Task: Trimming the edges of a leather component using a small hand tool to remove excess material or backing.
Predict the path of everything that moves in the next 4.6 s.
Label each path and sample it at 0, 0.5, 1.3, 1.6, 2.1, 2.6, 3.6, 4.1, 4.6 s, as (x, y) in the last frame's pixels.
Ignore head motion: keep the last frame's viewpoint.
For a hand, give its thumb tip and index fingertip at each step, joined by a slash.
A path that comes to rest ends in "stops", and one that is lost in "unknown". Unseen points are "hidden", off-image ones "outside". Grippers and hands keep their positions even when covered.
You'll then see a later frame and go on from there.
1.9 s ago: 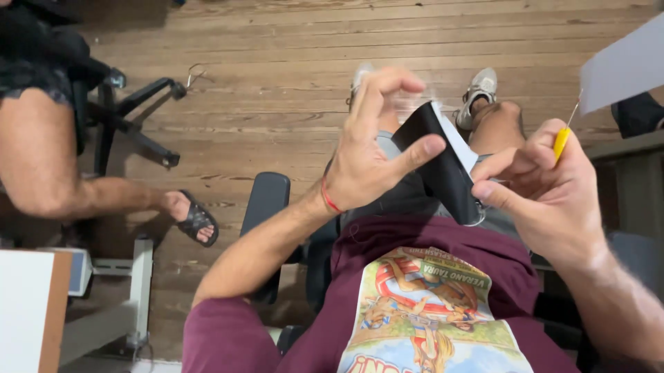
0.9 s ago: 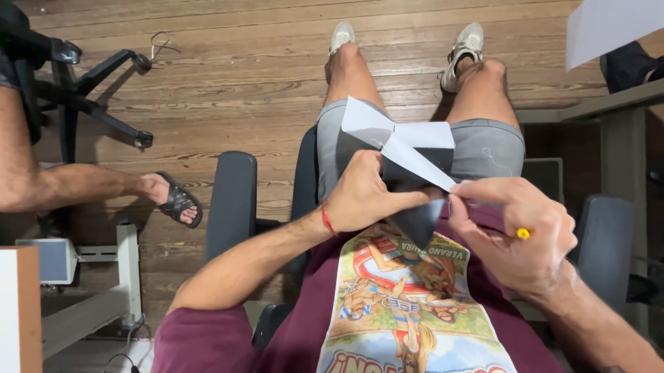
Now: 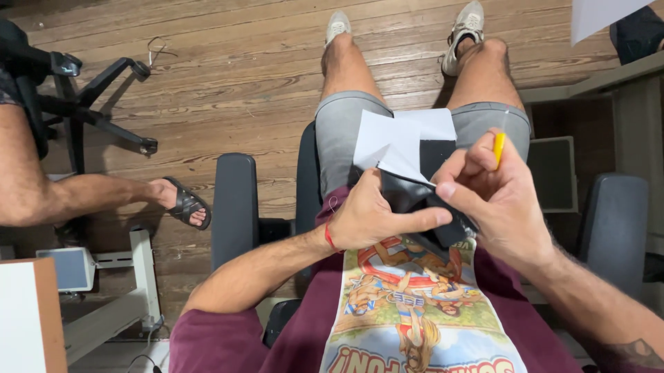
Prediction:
black leather piece with white backing: (417, 176) (401, 176) (402, 175) (402, 177) (389, 158) (391, 162) (406, 177) (399, 182) (399, 183)
yellow-handled seam ripper: (500, 142) (477, 240) (470, 227) (468, 218) (466, 215) (513, 201) (527, 150) (471, 245) (465, 234)
left hand: (445, 214)/(435, 187) (432, 201)/(411, 169) (445, 211)/(378, 194) (437, 204)/(411, 188) (433, 198)/(403, 190) (424, 198)/(420, 198) (436, 215)/(433, 224) (434, 195)/(425, 217) (436, 190)/(408, 212)
right hand: (444, 185)/(489, 174) (480, 246)/(507, 270) (476, 235)/(464, 243) (478, 226)/(473, 251) (476, 216)/(483, 259) (444, 210)/(498, 215) (463, 205)/(505, 186) (476, 252)/(505, 283) (475, 246)/(475, 266)

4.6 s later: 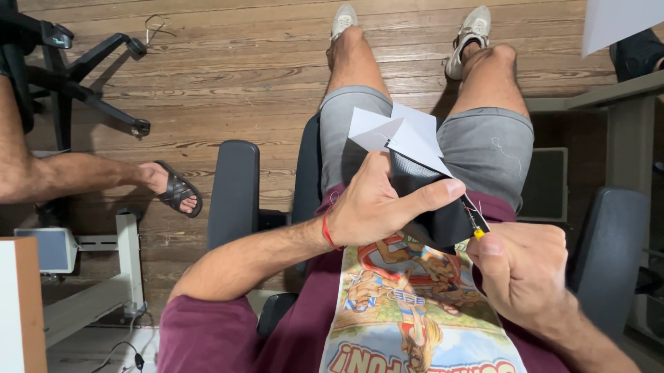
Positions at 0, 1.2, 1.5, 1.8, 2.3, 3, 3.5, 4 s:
black leather piece with white backing: (419, 176) (429, 185) (426, 178) (415, 163) (413, 156) (408, 159) stops
yellow-handled seam ripper: (478, 233) (491, 230) (496, 227) (494, 223) (498, 221) (462, 215) (476, 219) (466, 215)
left hand: (458, 186)/(426, 207) (460, 200)/(448, 209) (463, 206)/(426, 209) (459, 194)/(440, 193) (451, 181)/(411, 192) (446, 165)/(404, 190) (448, 168)/(406, 196) (451, 169)/(401, 194)
right hand: (492, 245)/(485, 266) (510, 231)/(489, 270) (520, 222)/(506, 272) (511, 220)/(499, 266) (511, 225)/(492, 258) (475, 223)/(460, 251) (490, 217)/(482, 269) (481, 214)/(472, 263)

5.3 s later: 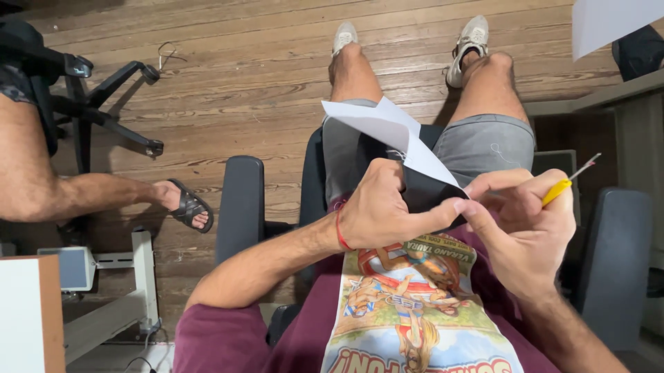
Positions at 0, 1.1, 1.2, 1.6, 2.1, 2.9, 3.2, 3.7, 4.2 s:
black leather piece with white backing: (413, 166) (422, 168) (420, 169) (423, 181) stops
yellow-handled seam ripper: (560, 188) (580, 220) (586, 194) (549, 157) (521, 235) (476, 241) (476, 239) (472, 225) (473, 222)
left hand: (460, 202)/(434, 210) (459, 205)/(460, 189) (460, 210)/(443, 193) (460, 213)/(407, 207) (458, 213)/(453, 206) (452, 194)/(439, 209) (453, 193)/(450, 203) (453, 183)/(416, 206) (450, 194)/(444, 200)
right hand: (460, 200)/(523, 208) (477, 199)/(541, 219) (476, 199)/(541, 211) (469, 207)/(522, 193) (533, 245)/(520, 270) (478, 246)/(505, 276) (478, 246)/(504, 275) (476, 239)/(486, 260) (479, 232)/(476, 256)

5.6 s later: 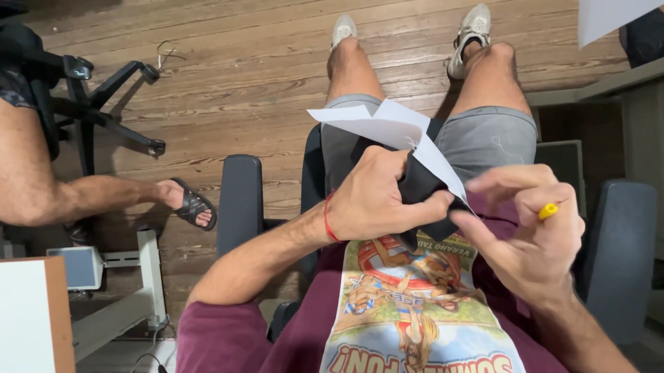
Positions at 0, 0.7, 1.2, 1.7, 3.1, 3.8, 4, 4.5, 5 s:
black leather piece with white backing: (417, 166) (424, 184) (423, 182) (423, 179) (418, 178) (420, 177) (420, 178) (418, 175) (421, 172)
yellow-handled seam ripper: (549, 210) (550, 160) (485, 243) (481, 234) (473, 221) (469, 222) (467, 220) stops
left hand: (444, 194)/(440, 192) (455, 205)/(438, 217) (450, 191)/(443, 204) (449, 188)/(429, 206) (447, 177)/(425, 199) (444, 173)/(431, 195) (444, 172)/(434, 193) (452, 167)/(438, 204) (458, 172)/(445, 210)
right hand: (459, 209)/(525, 224) (470, 210)/(523, 194) (490, 247)/(511, 271) (485, 240)/(510, 266) (484, 232)/(483, 252) (475, 231)/(488, 257) (473, 230)/(486, 256) (478, 223)/(463, 250) (483, 220)/(459, 239)

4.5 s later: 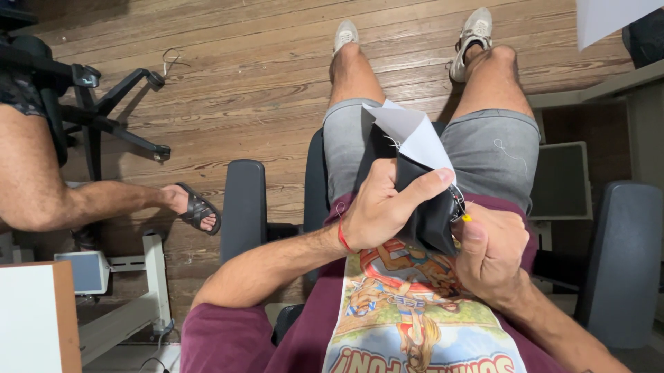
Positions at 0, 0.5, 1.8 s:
left hand: (450, 168)/(436, 204) (457, 172)/(445, 210) (457, 174)/(461, 202)

